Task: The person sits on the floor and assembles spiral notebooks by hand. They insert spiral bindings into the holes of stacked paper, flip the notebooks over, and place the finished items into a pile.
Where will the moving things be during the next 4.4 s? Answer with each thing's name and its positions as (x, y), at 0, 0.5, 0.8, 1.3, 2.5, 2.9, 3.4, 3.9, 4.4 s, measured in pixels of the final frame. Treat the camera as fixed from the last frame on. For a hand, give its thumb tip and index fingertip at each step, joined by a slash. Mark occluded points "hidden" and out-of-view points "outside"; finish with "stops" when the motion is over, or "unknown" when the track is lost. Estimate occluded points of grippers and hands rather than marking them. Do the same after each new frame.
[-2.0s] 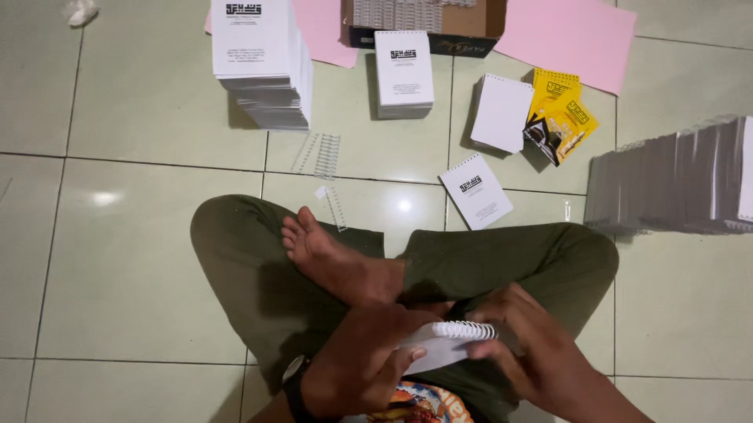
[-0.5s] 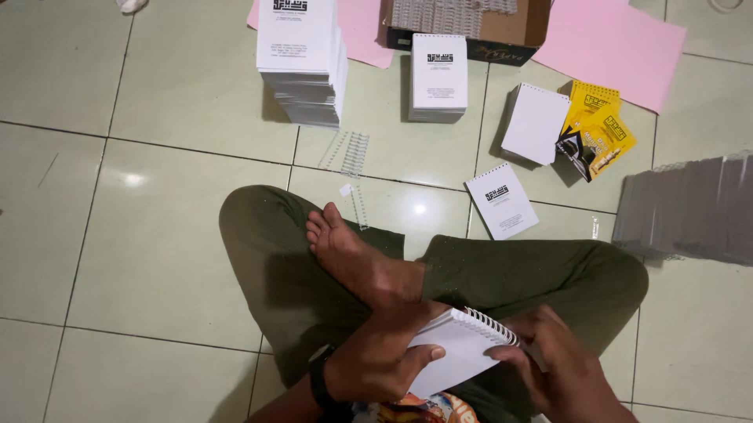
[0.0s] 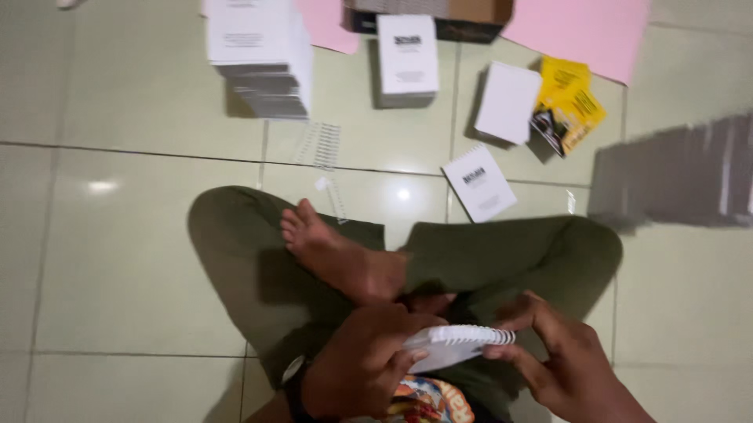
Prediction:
white spiral notebook: (453, 347) (462, 375) (467, 375) (464, 365) (454, 359) (467, 363) (469, 364) (465, 374) (460, 377)
left hand: (418, 350)/(443, 322) (432, 418)/(440, 367) (442, 391)/(449, 361) (448, 401)/(447, 348) (442, 359)/(454, 342) (441, 371)/(447, 348) (410, 371)/(439, 351) (426, 412)/(440, 369) (428, 389)/(453, 359)
right hand: (492, 347)/(499, 335) (488, 401)/(504, 344) (508, 386)/(506, 368) (481, 376)/(495, 356) (472, 381)/(471, 370) (489, 378)/(490, 363) (487, 396)/(517, 334) (493, 413)/(507, 312) (505, 393)/(478, 359)

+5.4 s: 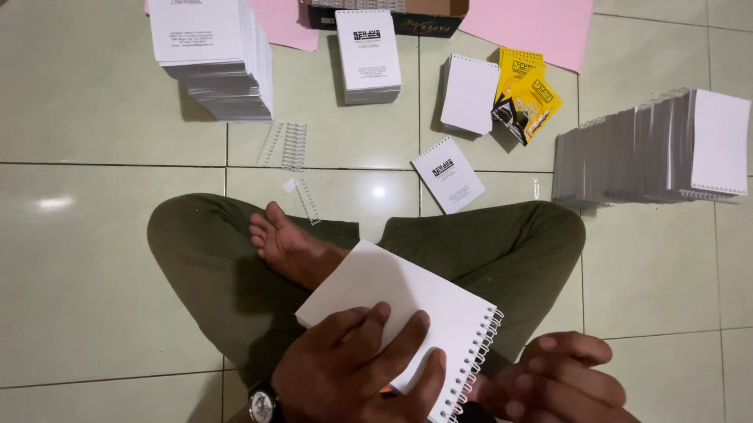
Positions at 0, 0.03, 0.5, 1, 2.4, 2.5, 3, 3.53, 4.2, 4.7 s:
white spiral notebook: (402, 323) (402, 323) (407, 323) (403, 309) (430, 328) (429, 324) (422, 320) (433, 307) (431, 281) (436, 299)
left hand: (430, 359)/(437, 361) (429, 360)/(437, 361) (433, 367)/(439, 364) (421, 355)/(436, 343) (408, 354)/(442, 308) (397, 337)/(433, 305) (419, 326)/(416, 308) (420, 333)/(411, 283) (427, 311)/(423, 259) (403, 293)/(413, 283)
right hand: (516, 368)/(512, 395) (512, 369)/(510, 395) (482, 379)/(485, 393) (471, 391)/(448, 350) (443, 336)/(450, 325) (438, 335)/(445, 319) (435, 325)/(433, 313) (467, 336)/(464, 310) (452, 326)/(441, 299) (471, 318)/(470, 290)

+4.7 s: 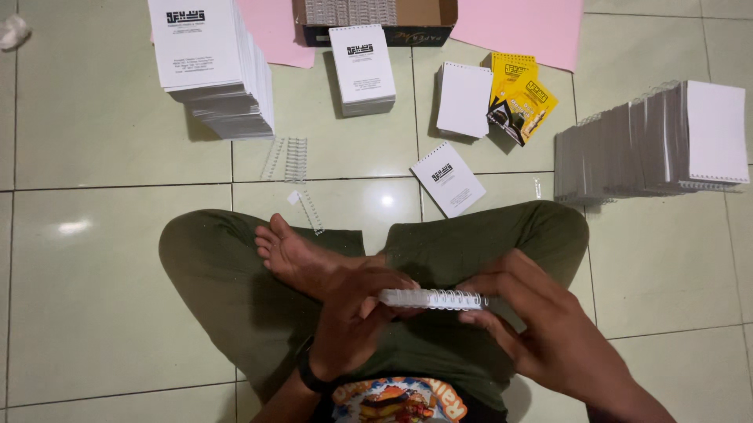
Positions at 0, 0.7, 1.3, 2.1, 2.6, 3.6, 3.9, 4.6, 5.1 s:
white spiral notebook: (432, 301) (436, 304) (435, 311) (500, 281) (677, 218) (730, 130) stops
punched paper stack with printed logo: (447, 180) (447, 180) (447, 180) (447, 180) (447, 180) (447, 180) (447, 180) (421, 170) (385, 142)
left hand: (400, 296)/(409, 287) (403, 304)/(401, 287) (404, 313)/(399, 293) (477, 282)/(465, 260) (463, 251)/(467, 247) (463, 255)/(460, 256) (456, 226)/(453, 231) (407, 165)/(387, 157) (369, 146)/(361, 131)
right hand: (467, 318)/(465, 291) (463, 332)/(469, 267) (442, 343)/(440, 292) (547, 268)/(552, 227) outside outside (508, 170)/(511, 158) (430, 176)/(436, 159) (392, 154)/(399, 142)

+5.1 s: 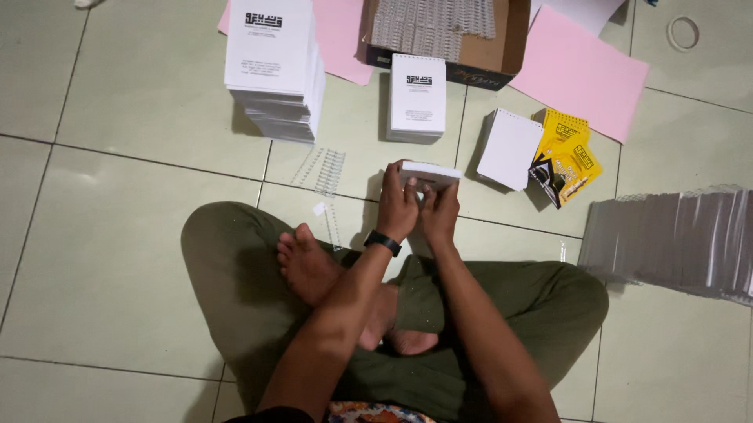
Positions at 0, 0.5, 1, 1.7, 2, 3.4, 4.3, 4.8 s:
punched paper stack with printed logo: (428, 179) (424, 191) (439, 317) (447, 337) (410, 319) (408, 299) (400, 304) (387, 283)
yellow printed cover: (566, 172) (566, 172) (566, 172) (566, 172) (566, 172) (392, 280) (387, 286) (352, 254)
blank white punched cover sheet: (511, 148) (511, 148) (511, 148) (511, 148) (511, 148) (511, 148) (517, 147) (390, 271)
left hand: (412, 179)/(407, 162) (408, 184)/(407, 174) (416, 303)/(412, 288) (434, 333)/(419, 302) (397, 307)/(381, 297) (394, 274)/(387, 267) (387, 283)/(383, 268) (384, 262)/(375, 251)
right hand: (430, 189)/(440, 179) (424, 202)/(436, 194) (448, 330)/(455, 294) (455, 351)/(463, 308) (516, 239)/(523, 228) (436, 309)/(436, 284) (525, 192)/(516, 172) (393, 332)/(390, 301)

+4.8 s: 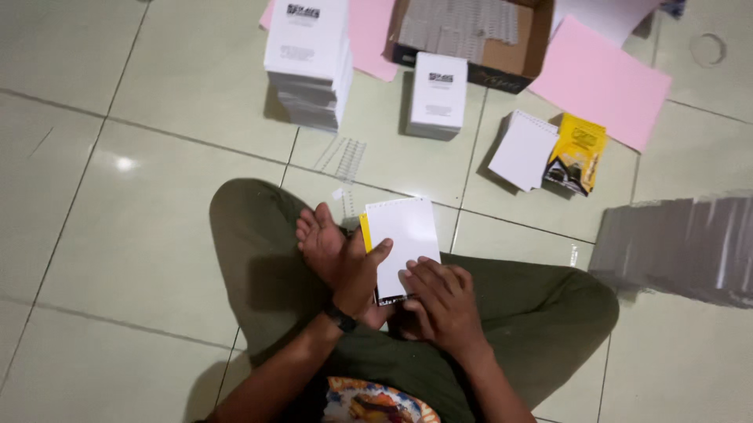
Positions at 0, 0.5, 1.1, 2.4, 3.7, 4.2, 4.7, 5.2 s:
punched paper stack with printed logo: (400, 254) (446, 173) (446, 171) (389, 144) (440, 209) stops
white wire spiral binding: (348, 206) (348, 206) (348, 206) hidden (458, 178) stops
left hand: (398, 237)/(391, 229) (436, 174)/(427, 153) (429, 172)/(425, 158) (382, 149)/(359, 126) (442, 202)/(430, 180) stops
right hand: (402, 301)/(402, 271) (458, 186)/(469, 161) (449, 180)/(455, 177) (420, 222)/(427, 189) (476, 179)/(474, 169) (475, 180)/(476, 175) (469, 184)/(476, 179) (469, 183)/(477, 181)

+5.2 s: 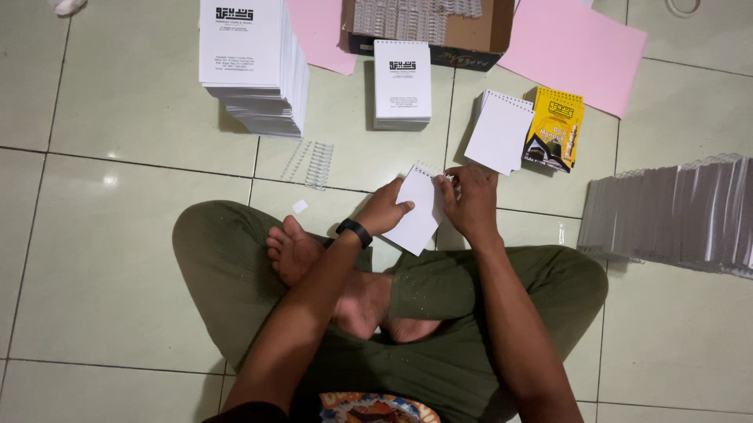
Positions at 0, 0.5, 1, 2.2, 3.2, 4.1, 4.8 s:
punched paper stack with printed logo: (415, 210) (416, 211) (415, 212) (417, 229) (414, 226) stops
white wire spiral binding: (429, 173) (430, 174) (430, 176) (448, 204) (445, 196) stops
left hand: (418, 202)/(405, 178) (417, 202)/(405, 178) (417, 204)/(407, 179) (422, 222)/(419, 193) (417, 219)/(417, 191) (420, 215)/(417, 188) (417, 215)/(420, 197)
right hand: (438, 178)/(448, 175) (437, 178)/(446, 178) (440, 181)/(446, 179) (438, 189)/(435, 186) (432, 190)/(434, 192) (440, 189)/(443, 191) (441, 192)/(446, 197)

